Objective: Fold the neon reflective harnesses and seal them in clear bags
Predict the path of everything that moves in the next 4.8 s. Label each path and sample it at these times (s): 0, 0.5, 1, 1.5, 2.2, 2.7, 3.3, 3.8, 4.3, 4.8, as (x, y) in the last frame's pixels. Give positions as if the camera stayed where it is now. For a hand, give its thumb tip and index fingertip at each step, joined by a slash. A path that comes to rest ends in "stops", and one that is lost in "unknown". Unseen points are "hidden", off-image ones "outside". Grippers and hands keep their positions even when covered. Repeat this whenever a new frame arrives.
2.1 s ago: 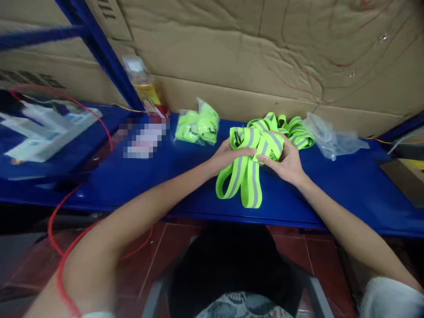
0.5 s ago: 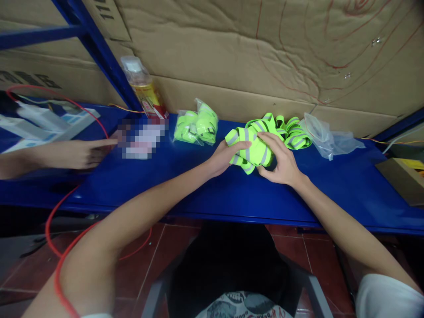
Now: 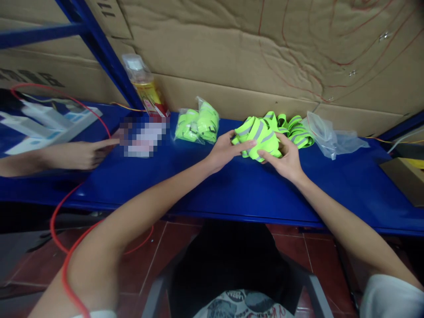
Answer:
neon reflective harness: (257, 140) (253, 141) (253, 142) (232, 129) (238, 140) (238, 142) (251, 156) (244, 148) (245, 143) (248, 146)
clear plastic bag: (322, 133) (322, 133) (322, 133) (322, 133) (331, 139) (356, 106) (259, 125) (275, 123) (285, 112) (276, 127)
left hand: (258, 143)/(251, 135) (250, 135)/(245, 134) (261, 156)/(249, 129) (247, 135)/(232, 121) (242, 144)/(237, 130) (243, 147)/(240, 130) (254, 164)/(256, 145) (249, 152)/(247, 135) (250, 147)/(244, 129) (251, 153)/(248, 134)
right hand: (258, 156)/(264, 136) (256, 155)/(265, 152) (245, 166)/(260, 158) (247, 162)/(245, 151) (328, 133)/(340, 124) (350, 121)/(361, 110) (264, 142)/(269, 139) (263, 146)/(257, 135) (262, 147)/(263, 151) (267, 143)/(280, 148)

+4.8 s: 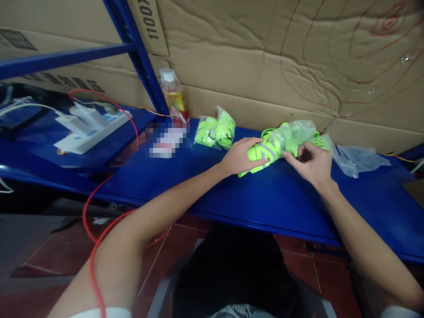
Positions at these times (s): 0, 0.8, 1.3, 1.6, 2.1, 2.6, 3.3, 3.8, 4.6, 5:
neon reflective harness: (264, 154) (264, 152) (262, 147) (267, 154) (268, 151) (277, 149) (270, 152) (272, 152) (267, 143) (263, 146)
clear plastic bag: (293, 138) (295, 139) (284, 128) (299, 131) (301, 138) (305, 136) (277, 143) (279, 138) (266, 139) (261, 145)
left hand: (266, 161)/(264, 143) (264, 163)/(264, 133) (265, 155)/(260, 138) (271, 162)/(267, 142) (270, 157)/(261, 144) (269, 156)/(268, 144) (262, 168)/(262, 158) (264, 170)/(262, 161) (266, 153)/(264, 133) (269, 160)/(274, 148)
right hand: (283, 153)/(295, 158) (277, 158)/(277, 139) (297, 141)/(285, 151) (287, 145)/(279, 139) (271, 154)/(264, 145) (272, 156)/(280, 143) (265, 169)/(269, 156) (267, 170)/(268, 152) (273, 157)/(276, 143) (274, 154)/(279, 150)

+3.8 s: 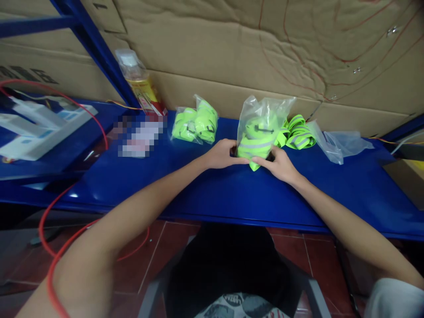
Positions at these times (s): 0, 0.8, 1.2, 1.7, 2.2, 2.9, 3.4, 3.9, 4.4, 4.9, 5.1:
neon reflective harness: (257, 143) (250, 134) (246, 137) (243, 137) (246, 158) (249, 169) (249, 165) (248, 165) (247, 165) (243, 177) (243, 179)
clear plastic bag: (262, 128) (248, 129) (243, 136) (243, 137) (246, 153) (247, 166) (248, 163) (248, 165) (247, 164) (242, 175) (242, 177)
left hand: (249, 164)/(248, 153) (249, 145)/(247, 123) (253, 153)/(257, 139) (241, 142)/(247, 137) (251, 136)/(249, 135) (248, 134)/(246, 139) (244, 130)/(241, 138) (243, 136)/(238, 137) (241, 134)/(233, 136) (240, 147)/(238, 147) (242, 148)/(239, 150)
right hand: (251, 163)/(253, 144) (257, 149)/(260, 134) (258, 146)/(263, 141) (245, 163)/(254, 136) (259, 150)/(258, 145) (264, 141)/(261, 141) (270, 138)/(268, 139) (268, 139)/(268, 141) (270, 140)/(271, 140) (259, 147)/(260, 148) (258, 151)/(259, 148)

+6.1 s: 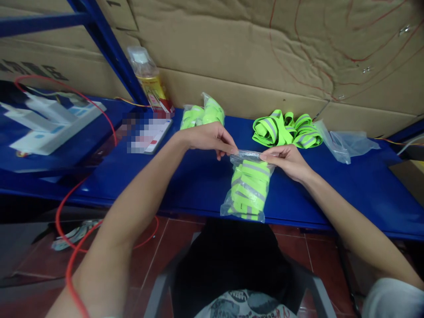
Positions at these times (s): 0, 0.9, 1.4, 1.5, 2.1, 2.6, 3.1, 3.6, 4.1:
neon reflective harness: (248, 189) (244, 192) (245, 195) (245, 196) (244, 195) (243, 196) (243, 197) (244, 189) (245, 181)
clear plastic bag: (247, 186) (244, 191) (243, 193) (243, 195) (243, 193) (242, 195) (242, 195) (243, 187) (245, 179)
left hand: (237, 157)/(236, 156) (239, 162)/(236, 162) (246, 165)/(241, 164) (248, 165)/(239, 165) (250, 164)/(240, 164) (249, 165)/(245, 167) (251, 165)/(244, 167) (251, 158)/(241, 160) (248, 149)/(239, 153)
right hand: (258, 159)/(258, 157) (253, 163)/(255, 161) (250, 165)/(251, 165) (249, 165)/(251, 165) (251, 162)/(250, 165) (250, 164)/(250, 167) (249, 165)/(249, 167) (255, 157)/(250, 159) (253, 161)/(244, 153)

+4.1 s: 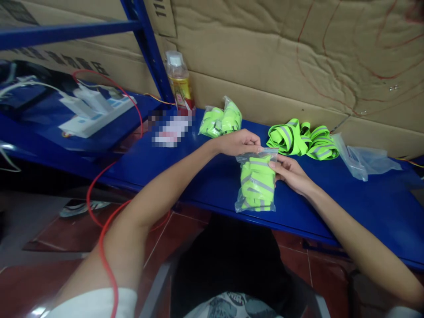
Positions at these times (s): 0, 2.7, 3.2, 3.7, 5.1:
neon reflective harness: (257, 184) (251, 128) (260, 130) stops
clear plastic bag: (257, 182) (251, 128) (261, 130) (262, 126) (262, 126)
neon reflective harness with black buckle: (286, 138) (286, 138) (286, 138) (286, 138) (290, 160)
left hand: (265, 153)/(255, 156) (249, 139)/(252, 127) (249, 140)/(252, 127) (247, 138)/(253, 126) (270, 141)/(273, 141)

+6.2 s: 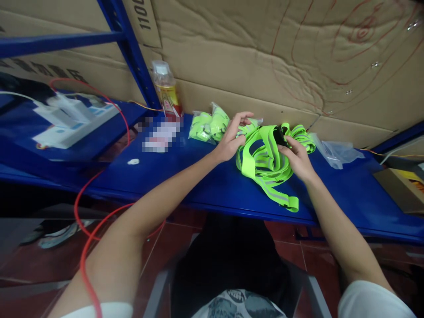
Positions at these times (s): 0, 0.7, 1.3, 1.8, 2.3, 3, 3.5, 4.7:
neon reflective harness with black buckle: (266, 159) (268, 169) (268, 170) (283, 186) (249, 189) (251, 169) (261, 155) (285, 173)
left hand: (246, 136)/(253, 116) (255, 157)/(256, 147) (256, 147)/(254, 142) (278, 161)/(285, 164) unknown
right hand: (276, 146)/(273, 141) (271, 166)/(265, 159) unknown

